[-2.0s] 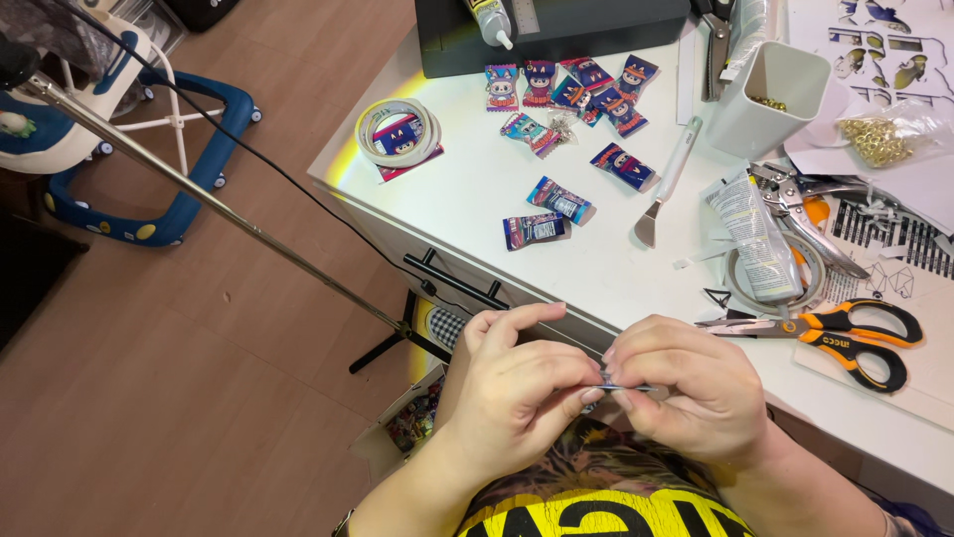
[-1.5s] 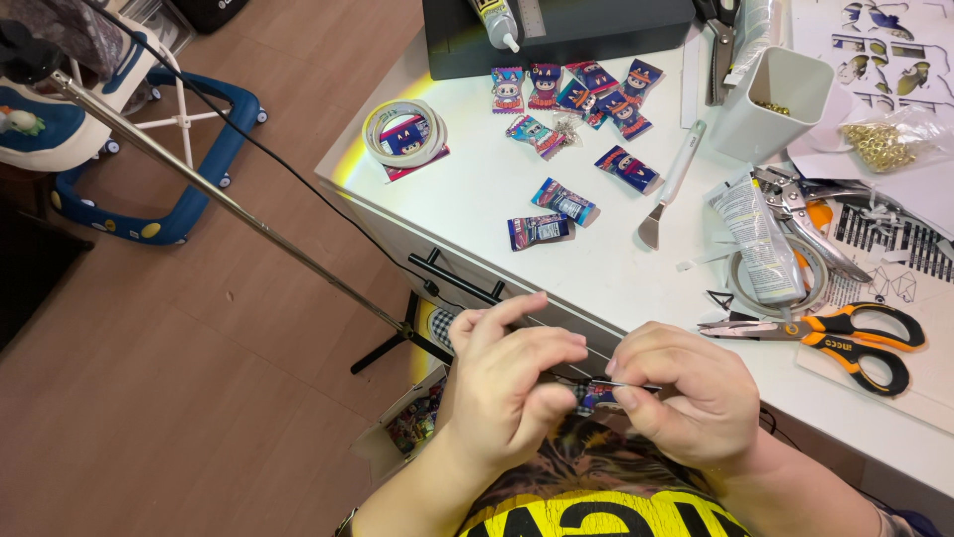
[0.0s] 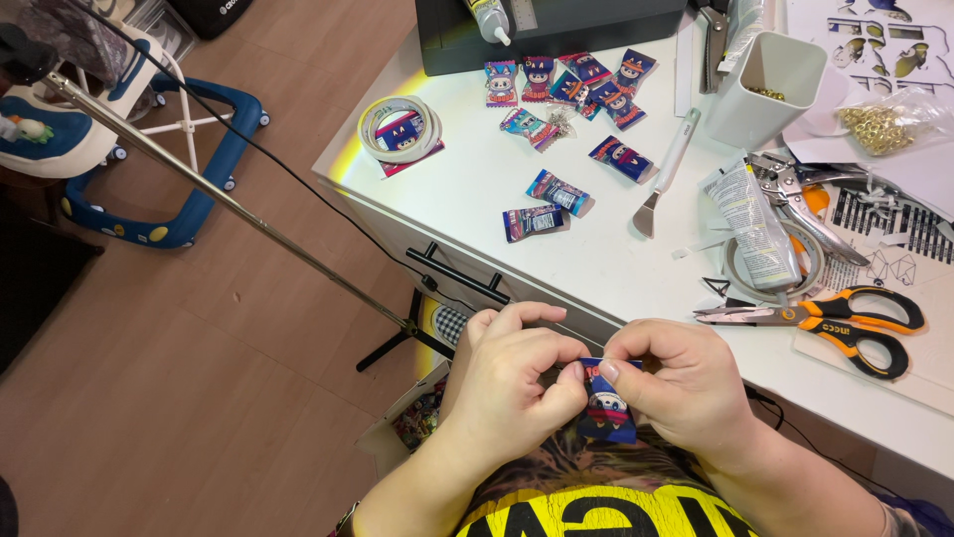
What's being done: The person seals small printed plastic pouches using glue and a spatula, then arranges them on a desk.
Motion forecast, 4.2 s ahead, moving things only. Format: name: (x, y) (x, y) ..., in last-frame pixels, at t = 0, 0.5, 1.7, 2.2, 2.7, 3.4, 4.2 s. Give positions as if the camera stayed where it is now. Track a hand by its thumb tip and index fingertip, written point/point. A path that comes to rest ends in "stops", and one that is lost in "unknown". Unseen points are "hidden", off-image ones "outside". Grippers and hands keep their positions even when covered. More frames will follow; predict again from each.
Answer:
navy pouch with cartoon character print: (607, 400) (605, 399) (594, 364) (605, 365) (598, 363) (591, 362) (579, 363)
left hand: (580, 370)/(582, 369) (583, 370)/(581, 369) (601, 381)/(602, 330) (607, 386)/(610, 337) (605, 377)/(607, 326) (597, 373)/(596, 328) (585, 371)/(588, 332)
right hand: (603, 364)/(612, 376) (599, 366)/(611, 373) (616, 335)/(615, 337) (636, 311)/(617, 342) (622, 323)/(611, 333) (623, 323)/(613, 331) (612, 327)/(606, 336)

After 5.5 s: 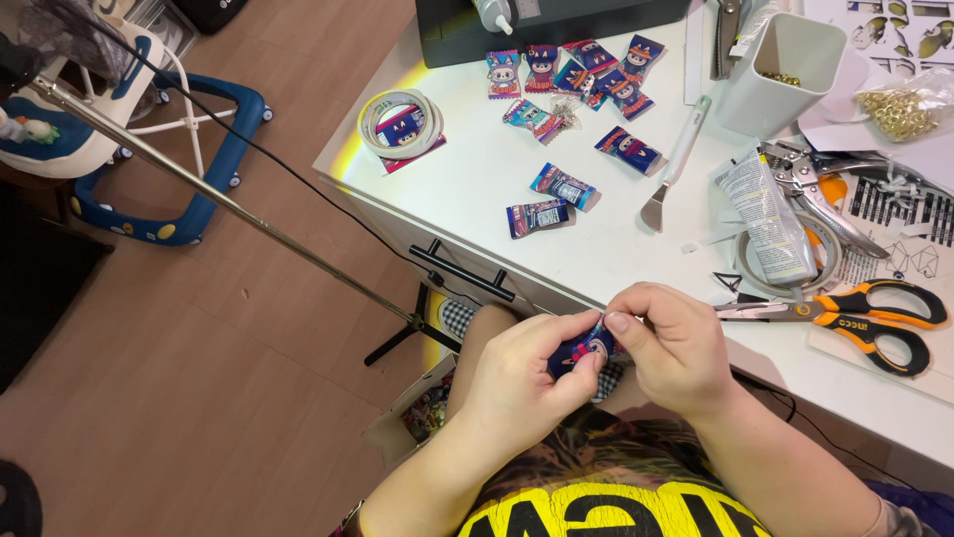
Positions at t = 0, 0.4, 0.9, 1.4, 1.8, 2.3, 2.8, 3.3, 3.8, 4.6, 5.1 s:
right hand: (614, 313)/(612, 323) (640, 298)/(620, 302) (620, 303)/(605, 314) (618, 316)/(607, 322) (622, 313)/(612, 313) (614, 312)/(607, 327) (612, 312)/(612, 323) (604, 316)/(611, 320) (620, 313)/(618, 309) (625, 321)/(621, 327) (620, 329)/(614, 331)

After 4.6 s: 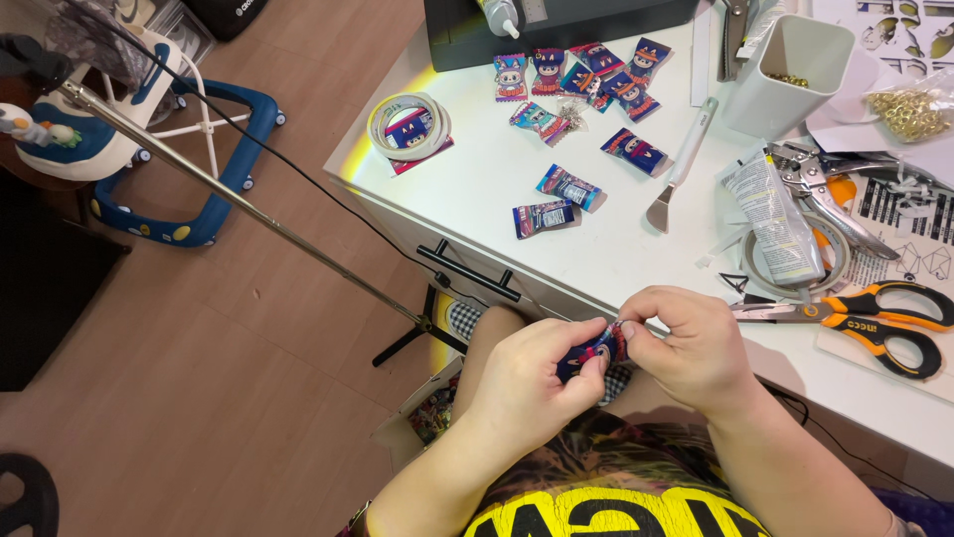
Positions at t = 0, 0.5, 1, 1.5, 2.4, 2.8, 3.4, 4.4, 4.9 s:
navy pouch with cartoon character print: (593, 352) (594, 355) (596, 354) (596, 358) (585, 339) (590, 339) (578, 341) (596, 305) (631, 304)
left hand: (598, 359)/(603, 324) (598, 363)/(603, 329) (594, 362)/(596, 328) (600, 365)/(602, 331) (597, 347)/(596, 312) (596, 349)/(597, 315) (571, 351)/(585, 319) (600, 304)/(588, 287) (609, 267)/(608, 282)
right hand: (630, 322)/(626, 327) (625, 329)/(619, 331) (632, 331)/(619, 330) (623, 307)/(624, 335) (611, 309)/(610, 313) (654, 274)/(632, 309) (636, 316)/(619, 317) (601, 296)/(599, 292) (628, 270)/(623, 288)

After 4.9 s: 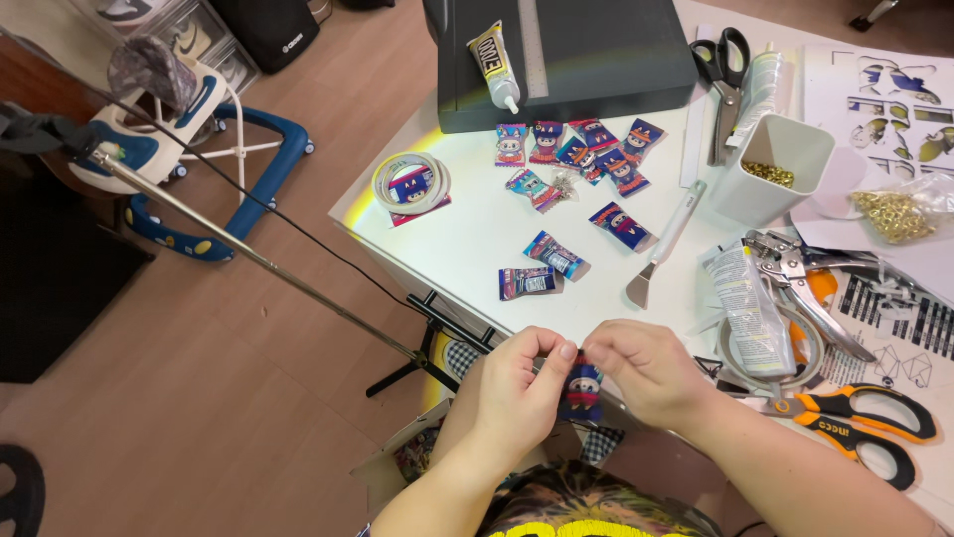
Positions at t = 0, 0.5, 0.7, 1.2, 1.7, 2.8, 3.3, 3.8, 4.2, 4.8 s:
navy pouch with cartoon character print: (583, 386) (570, 375) (575, 391) (593, 378) (603, 380) (591, 316) (626, 150) (637, 155) stops
navy pouch with white label on back: (528, 282) (528, 282) (528, 282) (528, 282) (528, 282) (528, 282) (528, 282) (528, 282) (526, 281) (560, 388)
left hand: (570, 345)/(570, 357) (590, 353)/(581, 355) (584, 363)/(581, 364) (573, 319)/(573, 356) (581, 338)/(589, 355) (561, 290)/(563, 302) (601, 132)/(610, 150) (550, 214)/(560, 191) (521, 308)/(515, 262) (540, 410)/(570, 369)
right hand: (591, 347)/(588, 363) (585, 350)/(582, 362) (588, 350)/(589, 369) (594, 348)/(600, 363) (601, 337)/(602, 357) (638, 306)/(610, 315) (562, 372)/(570, 375) (556, 379)/(561, 376) (545, 396)/(568, 391) (582, 410)/(580, 353)

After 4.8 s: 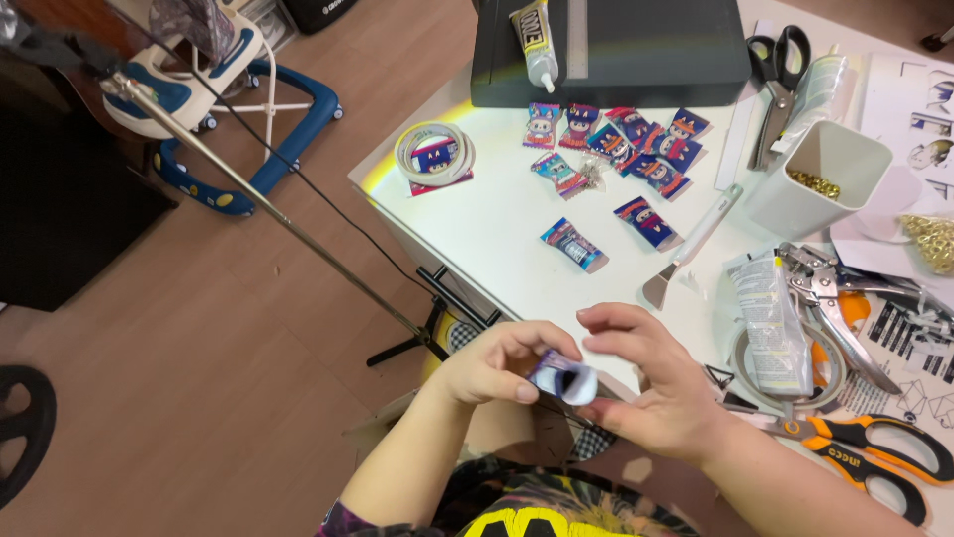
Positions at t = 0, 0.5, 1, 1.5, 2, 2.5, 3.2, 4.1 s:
navy pouch with white label on back: (562, 377) (604, 460) (636, 483) (647, 523) (613, 509) (640, 426) (643, 397) (658, 467)
left hand: (538, 397)/(575, 360) (567, 460)/(620, 425) (591, 483)/(648, 449) (593, 531)/(666, 494) (563, 513)/(638, 483) (611, 452)/(636, 369) (620, 425)/(609, 366) (615, 475)/(671, 452)
right hand: (582, 403)/(588, 345) (615, 482)/(618, 444) (657, 509)/(649, 463) (695, 522)/(726, 450) outside/(707, 488) (652, 457)/(645, 396) (650, 433)/(660, 376) (691, 520)/(656, 436)

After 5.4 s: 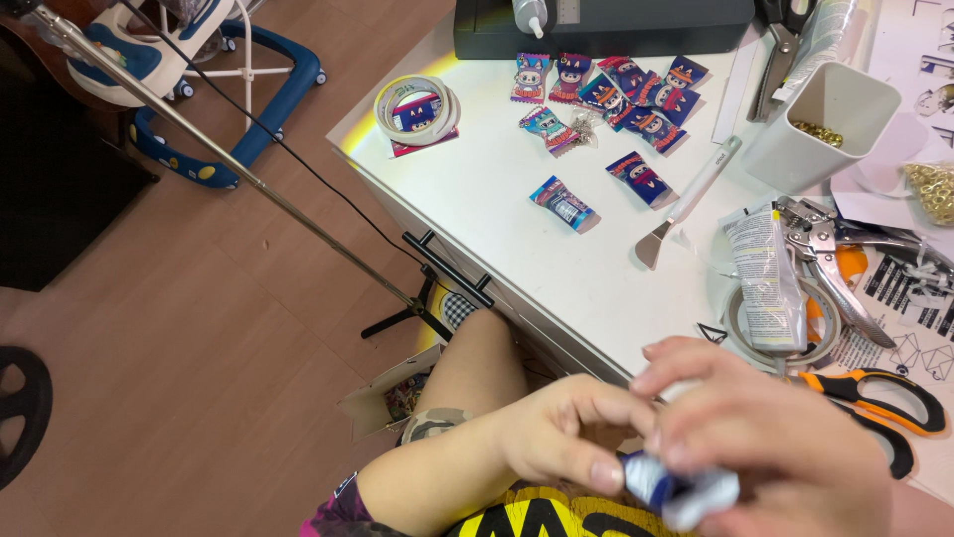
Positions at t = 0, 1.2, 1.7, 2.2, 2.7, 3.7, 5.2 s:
navy pouch with white label on back: (674, 486) (667, 458) (668, 443) (668, 415) (631, 349) (609, 399) (612, 408)
left hand: (614, 484)/(655, 459) (618, 474)/(667, 437) (661, 461)/(655, 415) (651, 415)/(642, 403) (607, 327)/(603, 320) (599, 428)/(631, 387) (584, 412)/(581, 350)
right hand: (706, 525)/(669, 463) (686, 490)/(671, 432) (674, 460)/(670, 421) (675, 426)/(671, 399) (645, 390)/(626, 299) (637, 438)/(640, 349) (663, 530)/(687, 481)

